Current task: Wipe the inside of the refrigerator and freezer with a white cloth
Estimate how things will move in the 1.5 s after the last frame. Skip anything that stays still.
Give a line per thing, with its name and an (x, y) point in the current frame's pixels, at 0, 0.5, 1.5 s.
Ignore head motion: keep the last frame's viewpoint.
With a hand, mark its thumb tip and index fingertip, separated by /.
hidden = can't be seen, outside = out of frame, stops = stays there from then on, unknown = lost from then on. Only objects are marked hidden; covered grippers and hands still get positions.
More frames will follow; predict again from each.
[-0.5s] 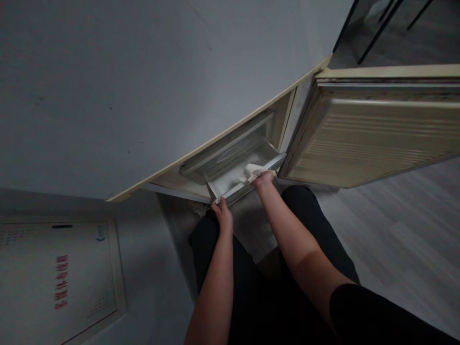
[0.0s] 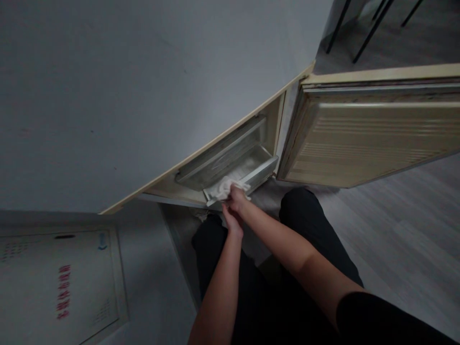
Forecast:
white cloth: hidden (250, 150) (260, 170)
translucent plastic freezer drawer: (243, 176) (236, 183) (238, 164)
left hand: (221, 204)/(233, 200) (213, 202)/(233, 194) (258, 178)/(253, 179)

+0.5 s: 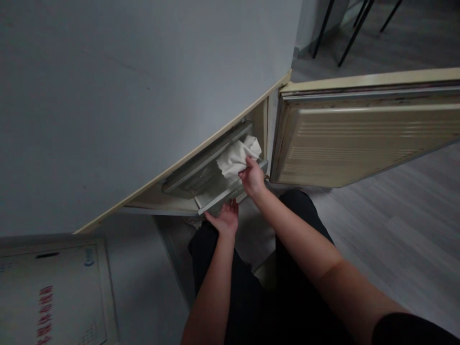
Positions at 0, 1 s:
white cloth: (238, 156) (251, 175)
translucent plastic freezer drawer: (227, 189) (227, 171)
left hand: (205, 210)/(224, 200) (248, 183)/(243, 184)
right hand: (244, 162)/(241, 157) (254, 174)/(251, 176)

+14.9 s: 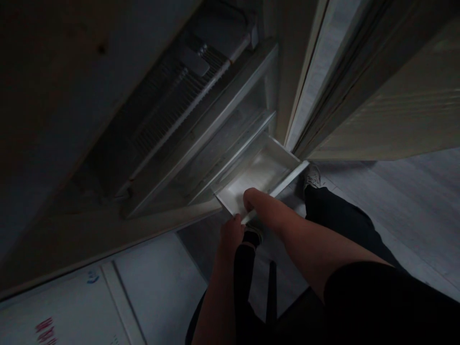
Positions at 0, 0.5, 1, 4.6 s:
left hand: (242, 226)/(241, 222) (242, 226)/(241, 221) (234, 224)/(230, 218) (265, 225)/(259, 215)

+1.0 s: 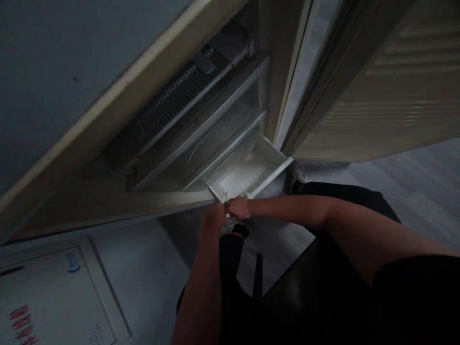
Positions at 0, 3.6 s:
left hand: (225, 212)/(221, 208) (254, 213)/(249, 205)

